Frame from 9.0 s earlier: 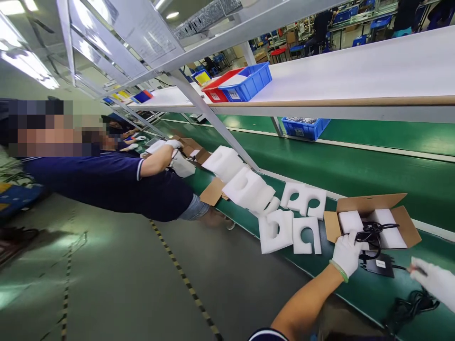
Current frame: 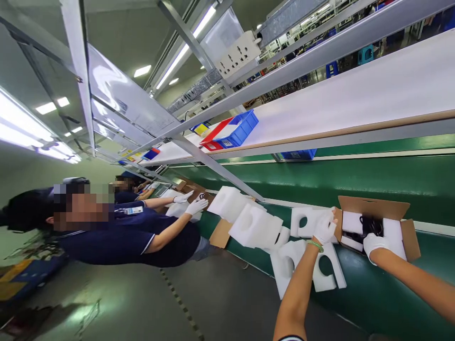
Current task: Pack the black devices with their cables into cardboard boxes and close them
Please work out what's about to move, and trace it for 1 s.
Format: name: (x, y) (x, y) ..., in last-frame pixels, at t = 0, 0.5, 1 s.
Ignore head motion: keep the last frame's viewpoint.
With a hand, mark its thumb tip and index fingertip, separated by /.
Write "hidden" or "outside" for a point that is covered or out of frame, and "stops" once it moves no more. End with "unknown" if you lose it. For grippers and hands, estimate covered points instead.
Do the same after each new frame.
brown cardboard box: (375, 229) (374, 230) (397, 261)
black power adapter with cable: hidden (374, 230) (396, 266)
bundled black power cord: hidden (375, 229) (397, 262)
left hand: (339, 220)/(339, 211) (370, 237)/(372, 225) (399, 274)/(393, 248)

